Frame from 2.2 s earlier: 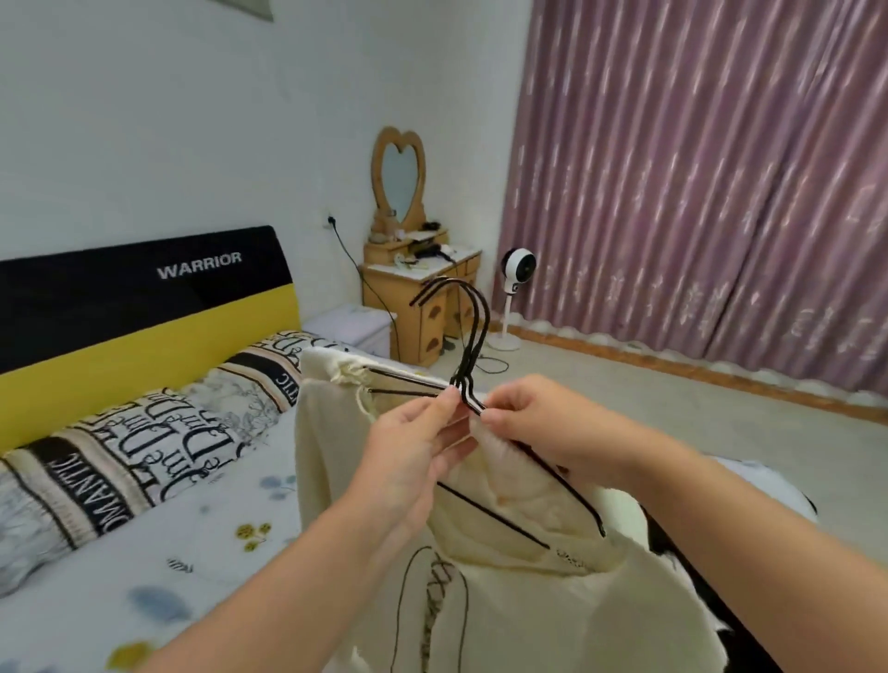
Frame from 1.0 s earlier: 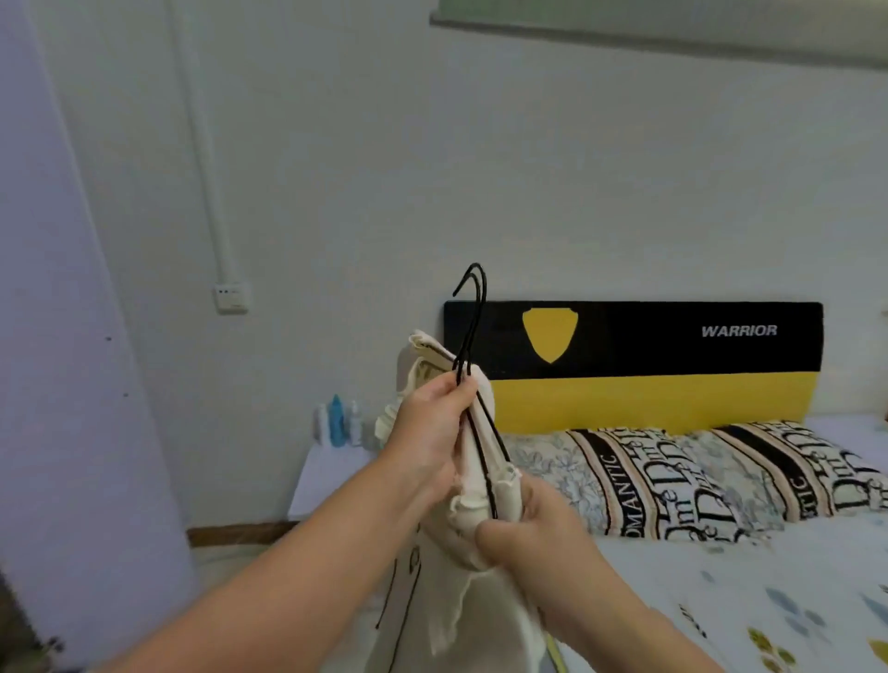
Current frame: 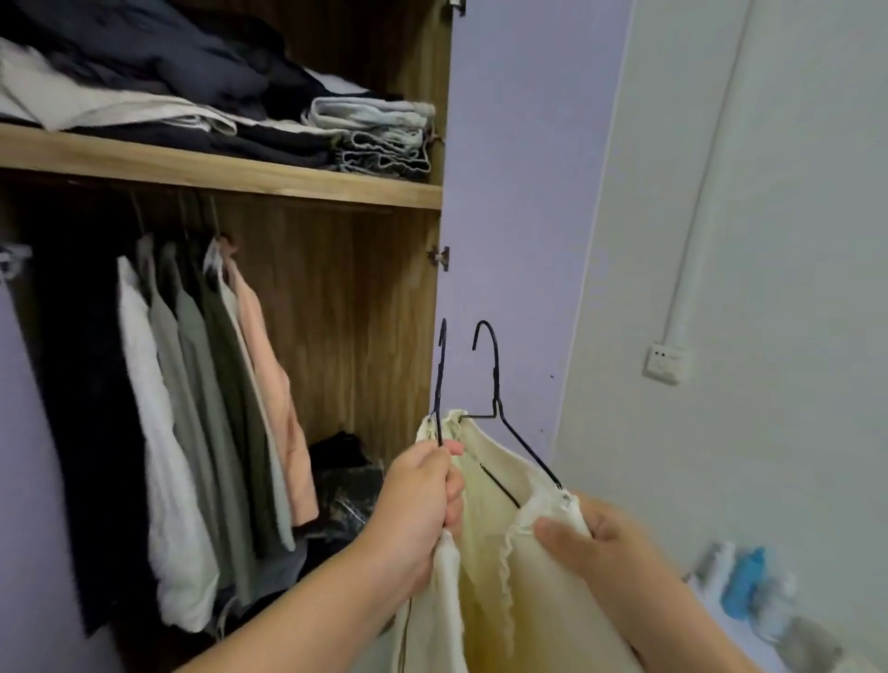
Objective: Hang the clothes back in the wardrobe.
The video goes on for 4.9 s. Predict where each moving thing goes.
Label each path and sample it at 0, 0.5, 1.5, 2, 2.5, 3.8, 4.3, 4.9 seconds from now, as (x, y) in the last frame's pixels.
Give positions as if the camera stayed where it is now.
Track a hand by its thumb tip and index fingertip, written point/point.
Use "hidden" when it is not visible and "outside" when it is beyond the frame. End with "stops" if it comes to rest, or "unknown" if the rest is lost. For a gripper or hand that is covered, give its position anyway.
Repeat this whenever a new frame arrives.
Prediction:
cream lace-up top on hanger: (433, 597) (321, 409) (290, 298) (272, 306) (280, 309) (269, 366) hidden hidden
cream ruffled top on hanger: (541, 597) (373, 370) (318, 291) (290, 296) (301, 313) (280, 331) hidden hidden
left hand: (440, 459)/(466, 449) (330, 349)/(349, 338) (266, 242)/(278, 250) (242, 239)/(239, 243) (259, 252)/(253, 249) (120, 589)/(94, 595) outside unknown
right hand: (524, 515)/(534, 542) (402, 375)/(393, 383) (316, 258)/(307, 258) (272, 255)/(266, 257) (276, 273)/(276, 272) (191, 539)/(182, 532) outside unknown

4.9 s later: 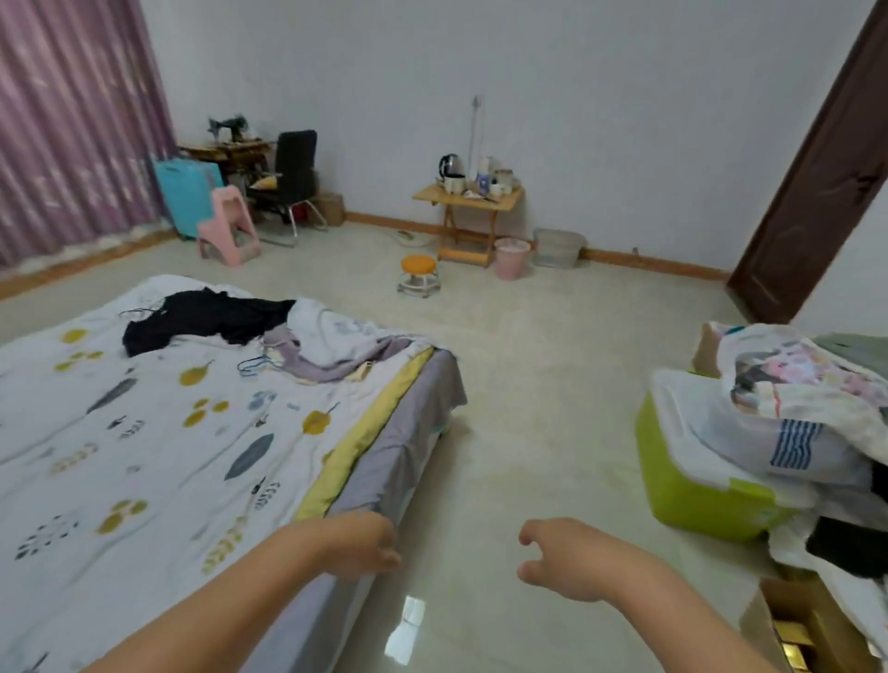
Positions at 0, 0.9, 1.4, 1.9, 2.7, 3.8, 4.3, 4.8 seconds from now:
white printed T-shirt on pink hanger: (340, 337) (340, 337) (340, 337) (340, 337) (339, 332) (390, 289) (449, 253) (516, 241)
purple T-shirt on blue hanger: (305, 364) (305, 364) (305, 364) (305, 364) (285, 346) (366, 252) (446, 203) (524, 182)
cream collared shirt on black hanger: hidden (279, 384) (279, 384) (279, 384) (279, 384) (356, 260) (451, 218) (515, 197)
left hand: (396, 552)/(377, 558) (296, 384)/(292, 392) (325, 343)/(324, 351) (299, 334)/(303, 336) (302, 350)/(294, 356) (367, 251)/(365, 251) (434, 199)/(434, 199) (490, 181)/(493, 179)
right hand: (511, 558)/(514, 525) (385, 372)/(392, 371) (410, 329)/(414, 333) (352, 317)/(351, 318) (320, 370)/(317, 363) (388, 251)/(375, 243) (468, 197)/(468, 179) (547, 180)/(548, 179)

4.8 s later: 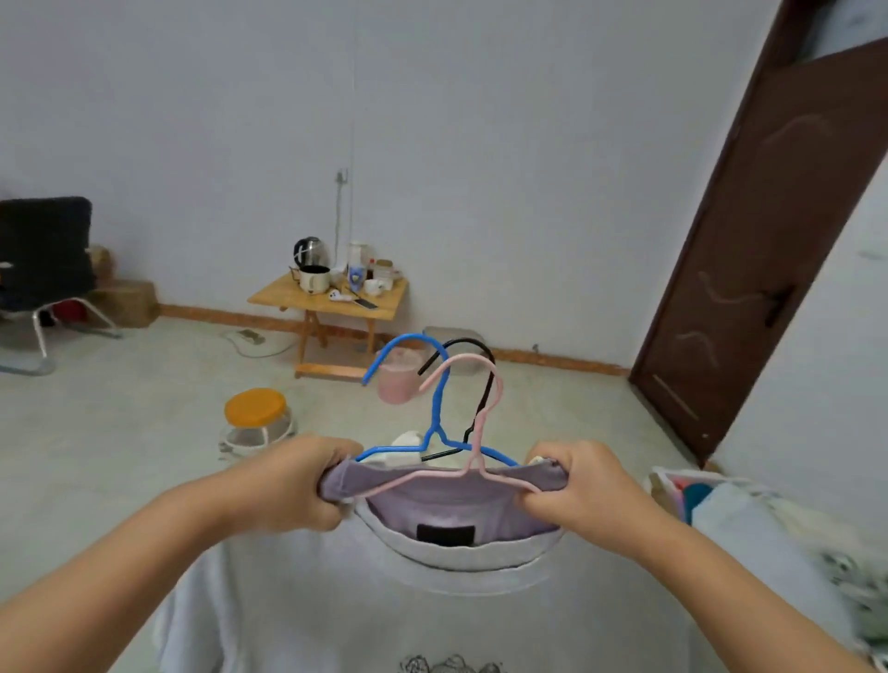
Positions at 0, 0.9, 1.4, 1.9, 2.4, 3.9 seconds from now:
white printed T-shirt on pink hanger: (430, 617) outside hidden hidden hidden hidden
purple T-shirt on blue hanger: (451, 511) outside hidden hidden hidden hidden
left hand: (332, 507)/(344, 490) outside unknown

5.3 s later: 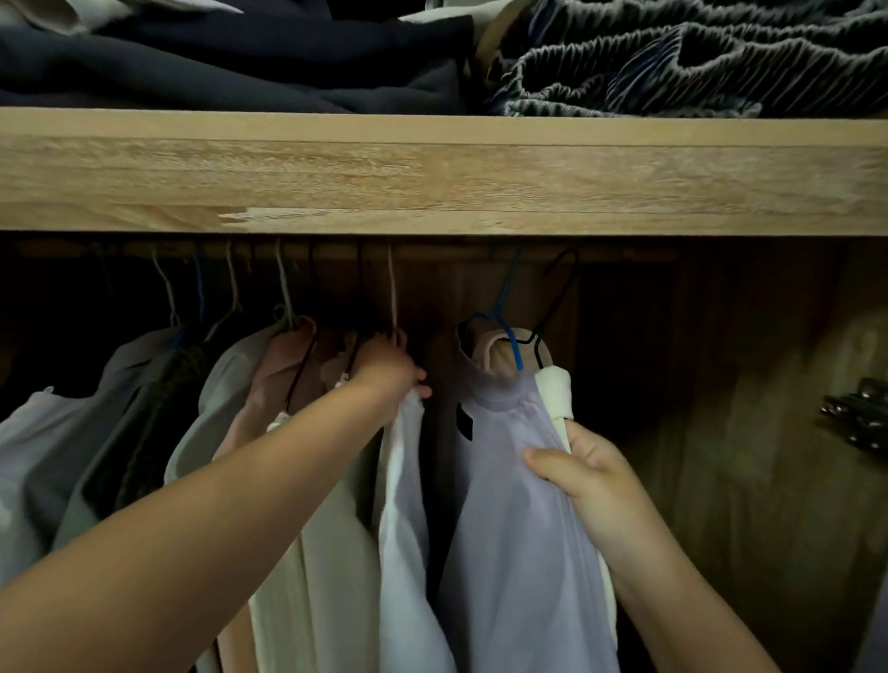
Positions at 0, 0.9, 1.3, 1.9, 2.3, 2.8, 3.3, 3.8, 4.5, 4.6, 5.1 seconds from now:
white printed T-shirt on pink hanger: (405, 555) (345, 620) (345, 620) (345, 620) (345, 620) (345, 620) (345, 620) (345, 620) hidden hidden hidden
purple T-shirt on blue hanger: (520, 541) (502, 544) (473, 552) (405, 550) (387, 589) outside outside outside hidden hidden hidden
cream collared shirt on black hanger: (562, 430) (530, 523) (530, 525) (490, 526) (470, 582) (475, 618) (475, 618) (475, 618) hidden hidden hidden
left hand: (406, 362)/(404, 345) (484, 355)/(501, 346) (456, 356)/(468, 356) (422, 379)/(406, 345) (402, 407)/(411, 370) (374, 617)/(394, 560) outside unknown
right hand: (517, 452)/(498, 433) (480, 386)/(458, 363) (489, 390)/(468, 374) (467, 397)/(460, 364) (451, 406)/(452, 366) (497, 599)/(500, 576) outside unknown

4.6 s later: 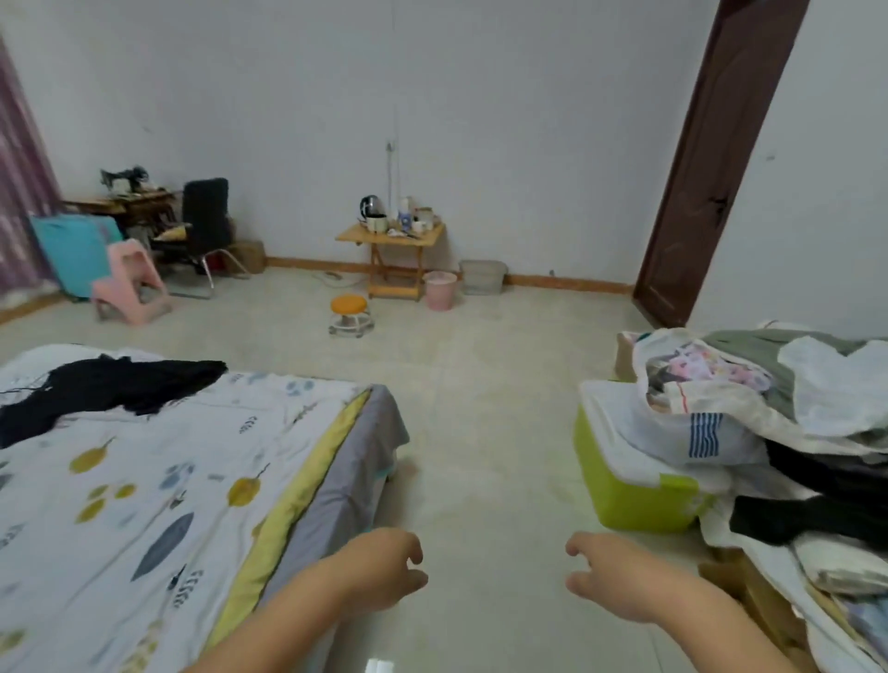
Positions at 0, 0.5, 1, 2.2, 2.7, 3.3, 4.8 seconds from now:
black T-shirt on hanger: (111, 389) (111, 389) (111, 389) (111, 389) (111, 389) (111, 389) (110, 414)
left hand: (423, 569)/(413, 560) (287, 488)/(285, 496) (372, 372)/(367, 376) (366, 285)/(361, 291) (317, 281)/(311, 287) (233, 295)/(234, 299) (123, 400)/(99, 410)
right hand: (560, 569)/(560, 539) (403, 460)/(407, 450) (452, 353)/(452, 353) (408, 268)/(405, 272) (345, 260)/(340, 265) (253, 271)/(247, 279) (74, 378)/(73, 375)

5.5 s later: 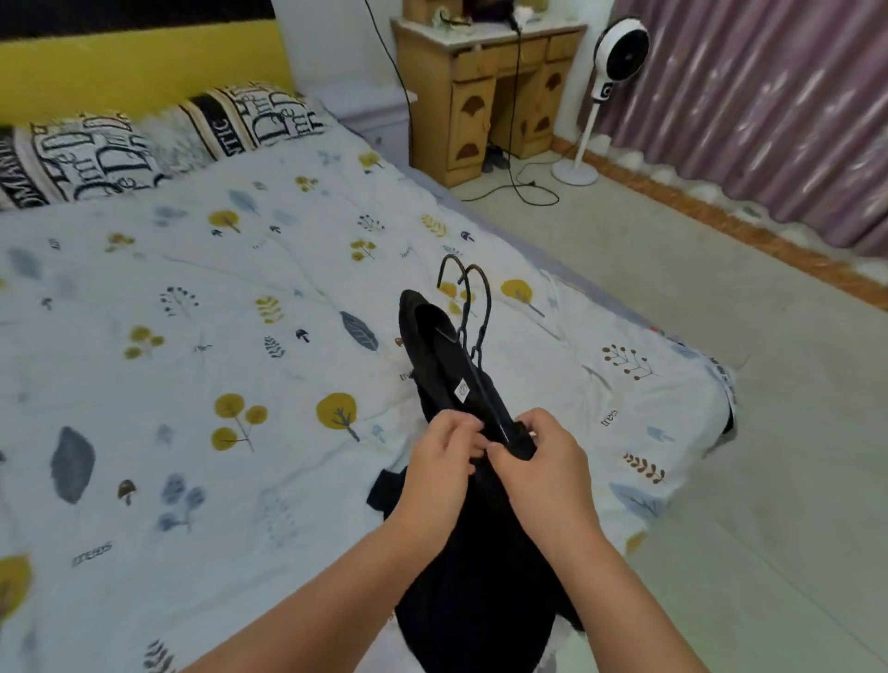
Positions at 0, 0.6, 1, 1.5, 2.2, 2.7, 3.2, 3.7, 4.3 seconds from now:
black T-shirt on hanger: (479, 555) outside hidden hidden hidden hidden hidden outside hidden

